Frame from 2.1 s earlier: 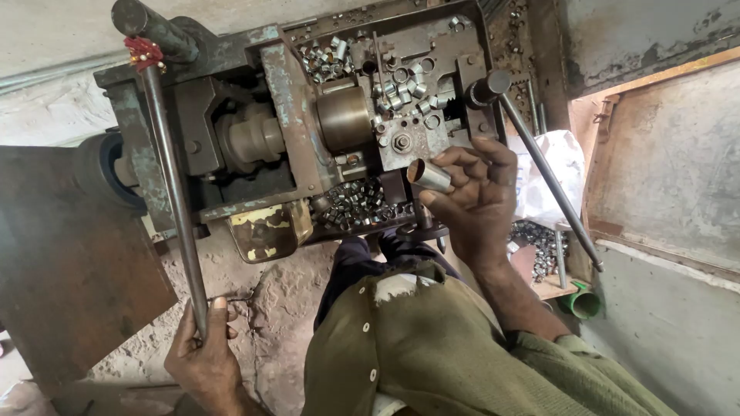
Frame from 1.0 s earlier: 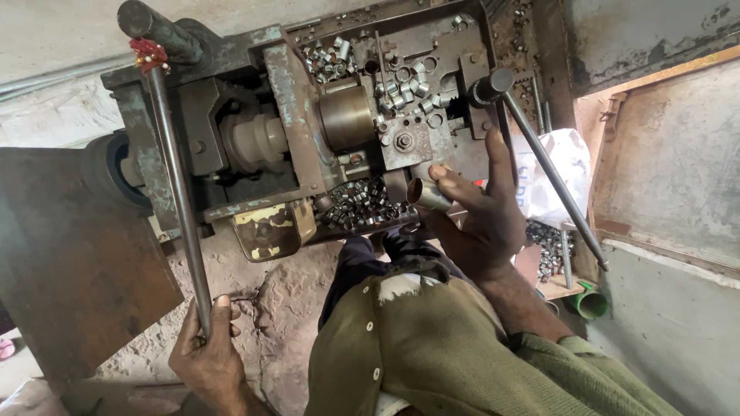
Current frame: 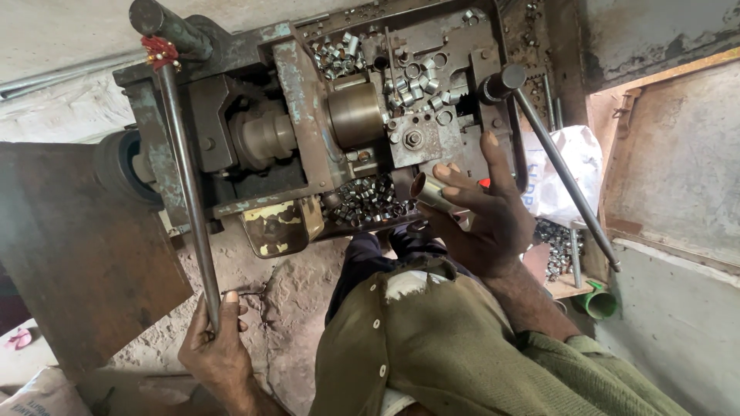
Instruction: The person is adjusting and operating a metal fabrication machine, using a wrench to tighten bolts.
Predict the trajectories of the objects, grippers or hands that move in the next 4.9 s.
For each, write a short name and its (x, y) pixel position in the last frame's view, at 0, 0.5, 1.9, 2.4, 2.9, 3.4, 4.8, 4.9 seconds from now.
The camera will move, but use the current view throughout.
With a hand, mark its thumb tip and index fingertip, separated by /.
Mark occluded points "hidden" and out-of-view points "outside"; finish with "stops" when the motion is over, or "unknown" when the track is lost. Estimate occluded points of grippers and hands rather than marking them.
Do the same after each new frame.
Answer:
short shiny metal tube: (435, 192) (437, 192) (434, 182) (489, 157) hidden hidden hidden hidden
bunch of small cut metal rings: (416, 87) (416, 87) (416, 87) (416, 87) (416, 87) (416, 87) (392, 93) (390, 96)
right hand: (421, 207)/(456, 183) (422, 208)/(458, 179) (440, 192)/(480, 179) (478, 178)/(506, 151) (500, 113)/(511, 99) (460, 134)/(477, 68) (428, 109)/(417, 76) (420, 109)/(415, 91)

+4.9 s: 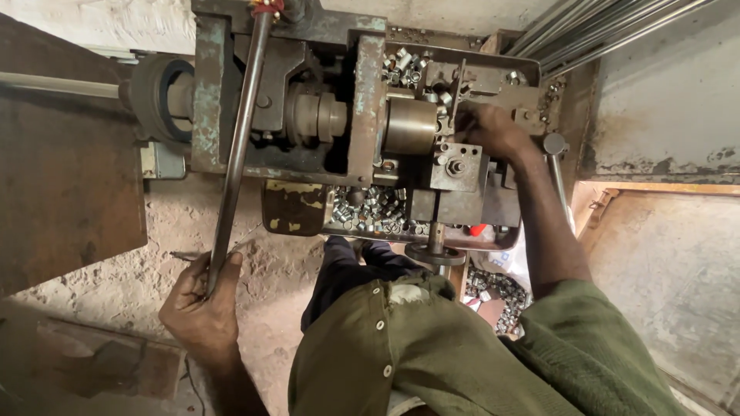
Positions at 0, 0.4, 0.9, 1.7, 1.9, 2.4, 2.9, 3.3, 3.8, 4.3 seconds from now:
bunch of small cut metal rings: (449, 118) (443, 103) hidden hidden hidden hidden hidden hidden hidden hidden
left hand: (233, 259)/(216, 251) (231, 257)/(214, 249) (232, 257)/(215, 249) (234, 256)/(219, 249) (232, 257)/(216, 250) (234, 259)/(218, 251) (237, 256)/(219, 249) (236, 258)/(220, 249) (225, 260)/(212, 253) (217, 263)/(211, 256)
right hand: (459, 137)/(459, 119) (468, 123)/(463, 107) (465, 109)/(457, 106) (458, 114)/(457, 90) (456, 117)/(451, 92) (475, 108)/(470, 96) (539, 156)/(522, 160) (378, 225)/(378, 186) (378, 184)/(382, 161) (373, 169)/(378, 163)

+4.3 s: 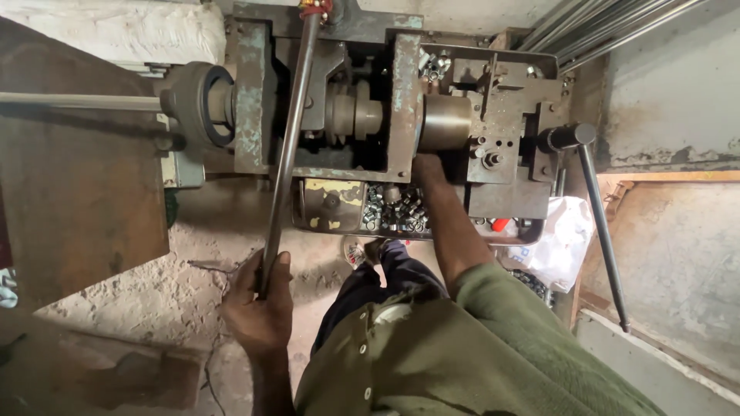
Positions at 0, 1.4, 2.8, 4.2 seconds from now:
long steel lever with ball end and red ribbon: (288, 157) (291, 150) (309, 159) (309, 159)
dark steel feed lever with round hub: (605, 232) (668, 200) (659, 51) (638, 61)
left hand: (282, 257)/(274, 251) (272, 259)/(246, 242) (269, 333)/(266, 311) (328, 343)/(321, 331)
right hand: (401, 168)/(404, 162) (701, 201)/(678, 222) (627, 79)/(641, 59) (510, 203)/(505, 201)

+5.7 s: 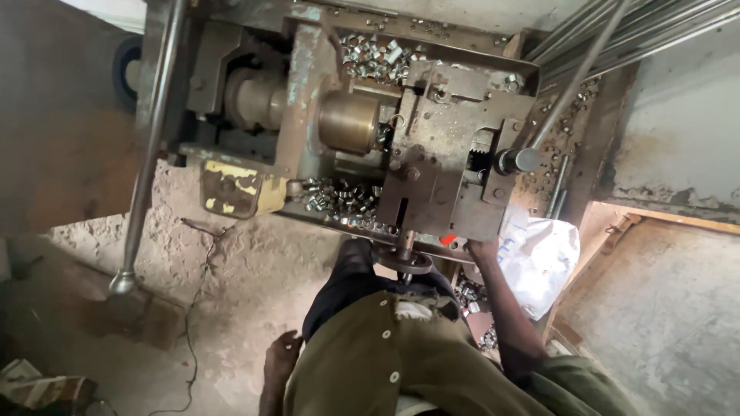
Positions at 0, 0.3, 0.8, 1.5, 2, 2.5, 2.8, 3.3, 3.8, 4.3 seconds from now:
silver double open-ended wrench: hidden hidden (487, 263) (380, 224) (387, 227) (377, 216) (378, 217) (380, 218) (385, 217) (397, 222)
left hand: (302, 338)/(295, 331) (315, 269)/(310, 276) (360, 219)/(364, 211) (371, 194)/(376, 186) (373, 194)/(381, 187) (381, 172)/(384, 164) (379, 169)/(383, 166) (360, 219)/(371, 214) (361, 208)/(369, 216) (373, 207)/(384, 217)
right hand: (469, 237)/(471, 232) (490, 259)/(486, 251) (475, 277)/(466, 267) (360, 246)/(358, 243) (368, 229)/(360, 234) (355, 222)/(351, 218) (351, 222)/(348, 212) (381, 205)/(348, 220) (393, 202)/(367, 218) (403, 201)/(380, 208)

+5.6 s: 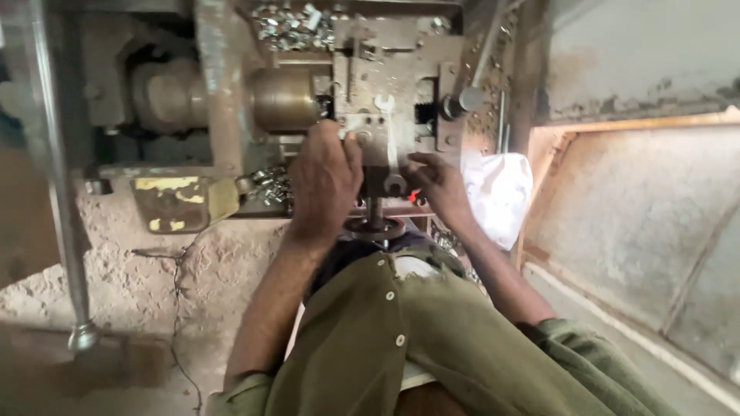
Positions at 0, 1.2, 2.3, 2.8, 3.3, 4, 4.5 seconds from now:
red-handled pliers: (413, 198) (413, 198) (435, 183) (427, 175) (441, 176) (448, 178) (416, 194)
left hand: (350, 131)/(345, 136) (361, 131)/(342, 130) (362, 122)/(343, 118) (360, 122)/(346, 120) (361, 106)/(348, 87) (338, 108)/(332, 116) (349, 118)/(336, 108)
right hand: (413, 169)/(412, 158) (429, 194)/(435, 198) (422, 205)/(430, 191) (430, 207)/(434, 194) (385, 202)/(396, 177) (410, 191)/(416, 196) (435, 160)/(433, 159)

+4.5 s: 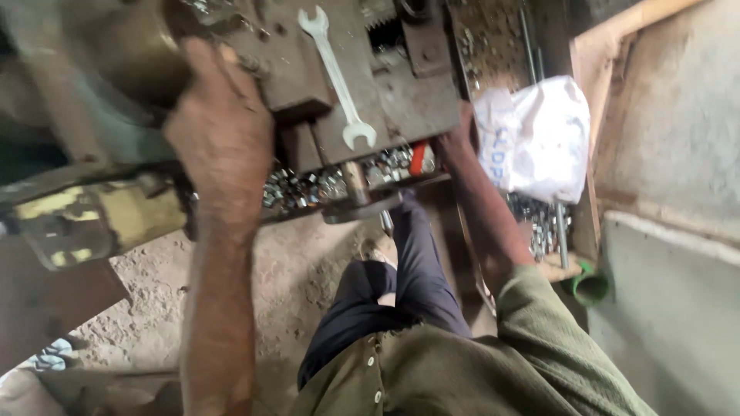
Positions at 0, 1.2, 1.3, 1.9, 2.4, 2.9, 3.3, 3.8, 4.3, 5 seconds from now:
long steel hex key: hidden outside outside (322, 55) (197, 23) (152, 32) (174, 24) (199, 3) outside outside
left hand: (229, 59)/(208, 50) (223, 66)/(220, 77) (221, 67)/(222, 82) (215, 67)/(209, 79) (172, 102)/(174, 107) (154, 77)/(134, 35) (172, 56)/(159, 23) (161, 49)/(158, 25) (153, 49)/(147, 12) (151, 46)/(154, 22)
right hand: (425, 111)/(423, 110) outside outside (343, 75)/(331, 6) (210, 20)/(207, 9) (171, 31)/(157, 18) (185, 44)/(186, 25) (221, 126)/(269, 40) outside/(224, 5) outside

